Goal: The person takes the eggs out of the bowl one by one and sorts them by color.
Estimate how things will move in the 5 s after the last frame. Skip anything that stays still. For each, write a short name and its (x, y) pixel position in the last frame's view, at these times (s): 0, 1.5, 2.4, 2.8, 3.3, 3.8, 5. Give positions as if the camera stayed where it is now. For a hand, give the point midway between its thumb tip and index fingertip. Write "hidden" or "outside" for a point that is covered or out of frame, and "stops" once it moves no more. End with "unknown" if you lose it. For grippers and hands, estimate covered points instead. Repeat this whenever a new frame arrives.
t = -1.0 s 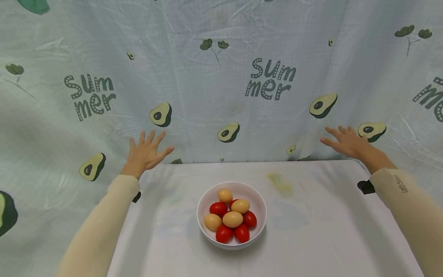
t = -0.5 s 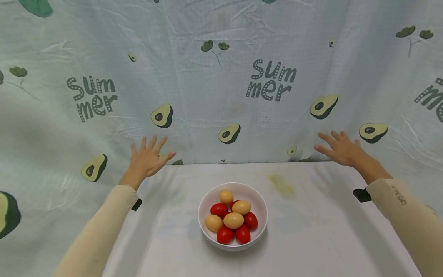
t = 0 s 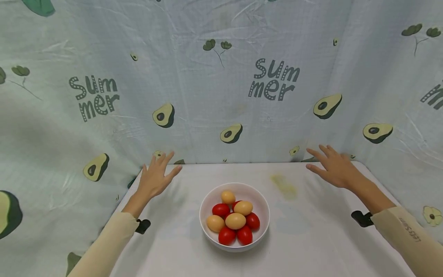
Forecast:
tan egg: (243, 208) (243, 208) (243, 208) (243, 207) (251, 196) (268, 181) (278, 189)
left hand: (174, 160) (216, 186) stops
right hand: (305, 159) (241, 206) (237, 212) (238, 211) (245, 200) (259, 182) (272, 189)

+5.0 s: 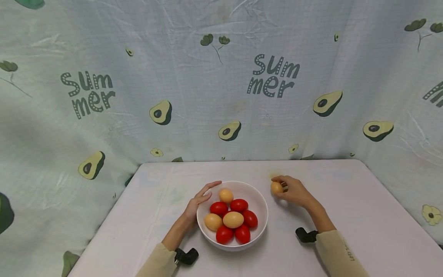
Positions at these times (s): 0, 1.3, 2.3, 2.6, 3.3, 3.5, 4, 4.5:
tan egg: (233, 219) (233, 219) (233, 219) (233, 220) (233, 220) (234, 220) (239, 208) (254, 197)
right hand: (271, 188) (259, 179) (226, 225) (226, 226) (226, 225) (226, 224) (232, 213) (244, 199)

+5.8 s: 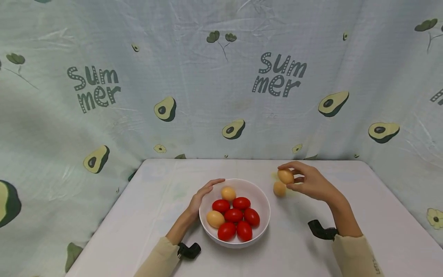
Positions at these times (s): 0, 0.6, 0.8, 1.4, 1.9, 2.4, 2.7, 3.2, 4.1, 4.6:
tan egg: (286, 176) (294, 181) (295, 183) (296, 188) stops
right hand: (280, 178) (287, 180) (289, 183) (290, 189) (288, 190) (290, 185) (284, 177) (253, 182) (208, 222) (210, 229)

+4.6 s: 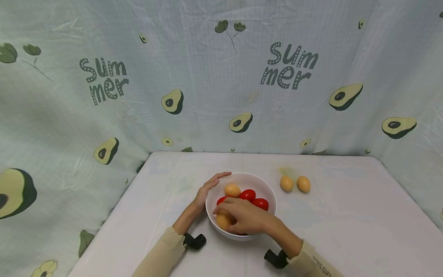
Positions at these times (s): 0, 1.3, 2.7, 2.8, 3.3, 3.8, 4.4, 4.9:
tan egg: (224, 220) (236, 204) (278, 178) (282, 176) (295, 172) (307, 171) (318, 177) (320, 184)
right hand: (217, 222) (229, 206) (272, 178) (274, 177) (287, 173) (298, 171) (310, 177) (312, 183)

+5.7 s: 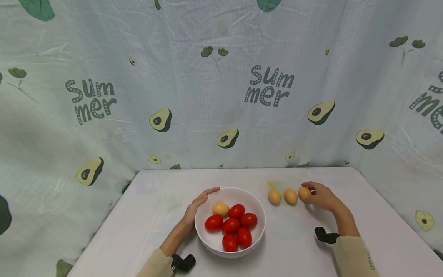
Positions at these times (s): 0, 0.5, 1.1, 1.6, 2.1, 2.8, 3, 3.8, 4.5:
right hand: (299, 193) (299, 193) (300, 191) (293, 185) (279, 178) (247, 188) (240, 193) (217, 202) (215, 211)

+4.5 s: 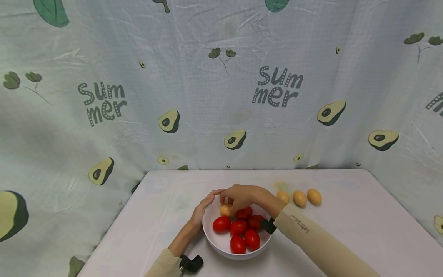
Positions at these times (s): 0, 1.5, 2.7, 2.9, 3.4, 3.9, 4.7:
tan egg: (228, 210) (244, 193) (304, 188) (306, 187) (311, 185) (317, 184) (324, 182)
right hand: (223, 212) (238, 195) (298, 189) (299, 187) (305, 185) (308, 181) (314, 182)

